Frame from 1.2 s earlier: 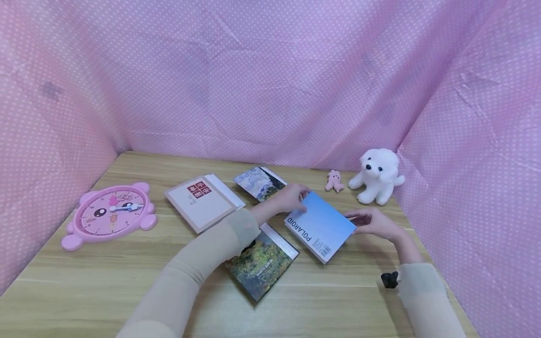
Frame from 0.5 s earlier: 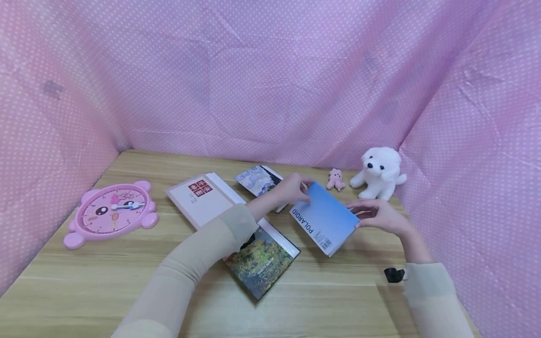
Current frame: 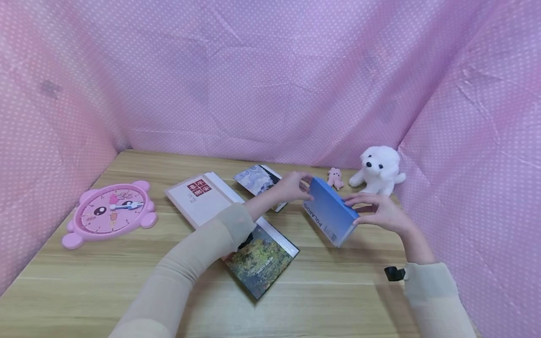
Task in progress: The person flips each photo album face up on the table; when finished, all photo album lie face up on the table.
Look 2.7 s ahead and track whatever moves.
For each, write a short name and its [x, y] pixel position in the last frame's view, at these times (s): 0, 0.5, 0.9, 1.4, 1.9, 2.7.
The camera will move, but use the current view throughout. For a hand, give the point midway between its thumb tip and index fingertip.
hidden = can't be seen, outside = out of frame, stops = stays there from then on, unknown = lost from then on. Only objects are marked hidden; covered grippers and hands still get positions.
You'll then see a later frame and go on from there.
blue Polaroid photo album: [330, 212] [331, 212] [329, 214] [326, 215] [323, 221] [320, 228]
left hand: [313, 189] [311, 193] [309, 196] [306, 197] [301, 203] [293, 218]
right hand: [350, 216] [345, 218] [340, 221] [337, 224] [335, 230] [328, 238]

